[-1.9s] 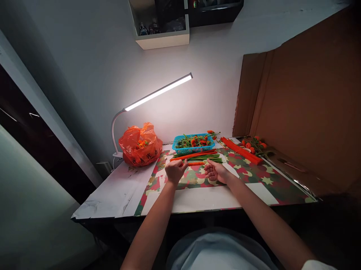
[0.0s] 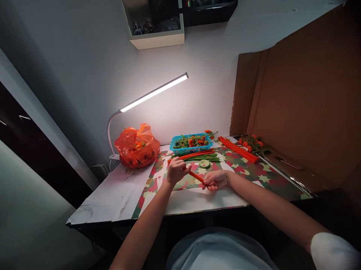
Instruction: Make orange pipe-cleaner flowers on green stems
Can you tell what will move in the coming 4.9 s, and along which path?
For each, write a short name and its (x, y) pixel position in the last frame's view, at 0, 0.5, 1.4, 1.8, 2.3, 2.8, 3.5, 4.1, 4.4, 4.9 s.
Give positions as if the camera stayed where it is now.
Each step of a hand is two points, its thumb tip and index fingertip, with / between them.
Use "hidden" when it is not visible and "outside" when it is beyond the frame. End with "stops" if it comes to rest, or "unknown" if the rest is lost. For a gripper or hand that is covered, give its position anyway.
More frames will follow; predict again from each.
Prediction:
orange pipe cleaner coil: (196, 176) (192, 180) (193, 169) (194, 160) (194, 166) (197, 169) (195, 167) (195, 166) (195, 165) (195, 169)
thin wooden stick: (197, 178) (194, 181) (196, 174) (197, 166) (197, 173) stops
left hand: (190, 164)/(183, 173) (189, 171)/(182, 177) (195, 158)/(189, 164) (189, 149)/(191, 150) (190, 155)/(192, 156) (198, 161)/(198, 165) (192, 156)/(195, 158) (198, 168)/(197, 170) (199, 167)/(197, 169) (194, 164)/(197, 164)
right hand: (203, 184)/(203, 189) (196, 187)/(200, 190) (191, 173)/(196, 179) (194, 169)/(195, 174) (193, 172)/(194, 176) (193, 169)/(194, 171) (194, 169)/(193, 171) (193, 175)/(195, 176) (193, 175)/(196, 177) (197, 177)/(193, 176)

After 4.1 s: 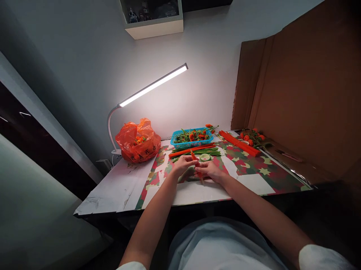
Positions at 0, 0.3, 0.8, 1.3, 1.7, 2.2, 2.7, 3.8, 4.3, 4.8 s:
left hand: (198, 162)/(197, 164) (199, 161)/(198, 163) (194, 157)/(197, 158) (197, 159)/(198, 160) (196, 161)/(201, 161) (198, 160)/(198, 164) (197, 159)/(196, 163) (195, 157)/(196, 157) (195, 157)/(195, 157) (191, 152)/(192, 154)

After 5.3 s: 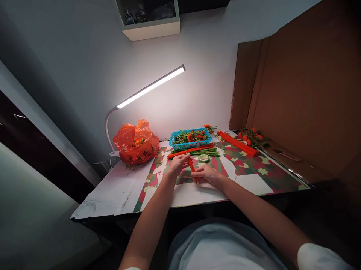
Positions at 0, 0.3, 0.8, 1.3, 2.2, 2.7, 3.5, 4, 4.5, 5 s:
orange pipe cleaner coil: (192, 167) (190, 164) (190, 153) (189, 155) (189, 154) (188, 154) (188, 152) (183, 150) (168, 150) (155, 154)
thin wooden stick: (194, 171) (192, 170) (194, 163) (193, 164) (194, 164) (194, 165) (195, 164) (192, 165) (198, 172) (183, 165)
left hand: (191, 154)/(190, 158) (187, 151)/(187, 155) (189, 154)/(191, 151) (189, 154)/(190, 155) (189, 155)/(190, 155) (189, 156)/(189, 157) (195, 161)/(196, 160) (189, 157)/(189, 155) (179, 150)/(178, 150) (168, 148)/(167, 151)
right hand: (190, 174)/(193, 178) (191, 170)/(191, 175) (195, 163)/(197, 171) (194, 164)/(197, 171) (194, 164)/(197, 171) (194, 164)/(197, 171) (195, 160)/(199, 170) (193, 163)/(199, 173) (209, 173)/(220, 181) (183, 160)/(183, 159)

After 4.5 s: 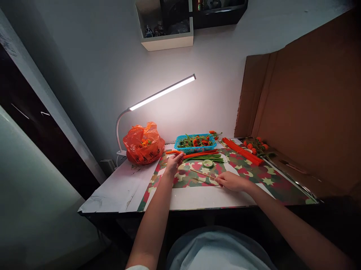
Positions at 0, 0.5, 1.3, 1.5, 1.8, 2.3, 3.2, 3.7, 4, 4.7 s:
orange pipe cleaner coil: (173, 152) (161, 156) (171, 155) (175, 155) (176, 155) (177, 154) (183, 157) (183, 157) (186, 157) (190, 156)
thin wooden stick: (205, 175) (196, 168) stops
green pipe cleaner stem: hidden hidden hidden (220, 154) (220, 160) (206, 162) (210, 187) (204, 180) (203, 176) (208, 152)
left hand: (184, 153)/(183, 153) (173, 150)/(172, 154) (180, 151)/(179, 151) (185, 153)/(183, 152) (187, 154)/(185, 153) (187, 152)/(187, 153) (183, 150)/(187, 155) (183, 150)/(187, 154) (187, 152)/(191, 156) (189, 157)/(183, 154)
right hand: (212, 179)/(223, 187) (187, 164)/(187, 162) (198, 142)/(197, 144) (196, 150)/(195, 152) (198, 151)/(197, 153) (195, 159)/(196, 159) (192, 173)/(194, 177) (195, 173)/(198, 180) (192, 169)/(195, 173) (200, 153)/(200, 157)

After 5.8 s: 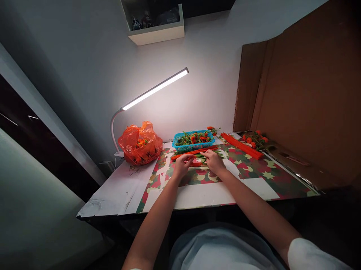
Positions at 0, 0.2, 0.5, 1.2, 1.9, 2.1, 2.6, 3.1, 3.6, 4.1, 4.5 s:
green pipe cleaner stem: (201, 156) (202, 156) (201, 156) (202, 157) (208, 152) (208, 154) (206, 156) (205, 159) (201, 164) stops
left hand: (194, 159)/(194, 157) (194, 158)/(194, 156) (193, 159)/(195, 157) (192, 156)/(192, 153) (192, 156)/(192, 153) (193, 156)/(193, 154) (193, 156)/(191, 152) (192, 156)/(193, 156) (186, 153)/(186, 153) (179, 149)/(182, 149) (193, 156)/(194, 155)
right hand: (208, 156)/(199, 152) (208, 157)/(200, 153) (207, 158)/(200, 154) (204, 158)/(199, 158) (201, 154)/(201, 153) (203, 155)/(200, 154) (201, 155)/(200, 155) (199, 159)/(200, 155) (198, 159)/(200, 165) (198, 157)/(200, 162) (198, 156)/(200, 161)

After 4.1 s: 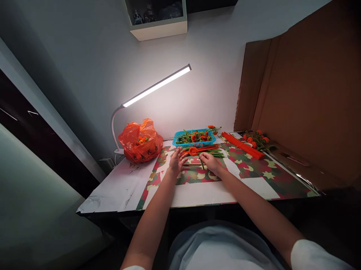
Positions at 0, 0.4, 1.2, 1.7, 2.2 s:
orange pipe cleaner coil: (193, 151) (192, 151) (181, 154) (180, 153) (183, 153)
green pipe cleaner stem: (202, 162) (201, 162) (194, 161) (194, 161) (199, 158)
left hand: (179, 147)/(183, 148) (194, 154)/(195, 154) (186, 151)/(183, 154) stops
right hand: (199, 155)/(201, 160) (199, 154)/(201, 160) (195, 161)/(200, 167) (197, 163)/(202, 168) (201, 159)/(203, 163)

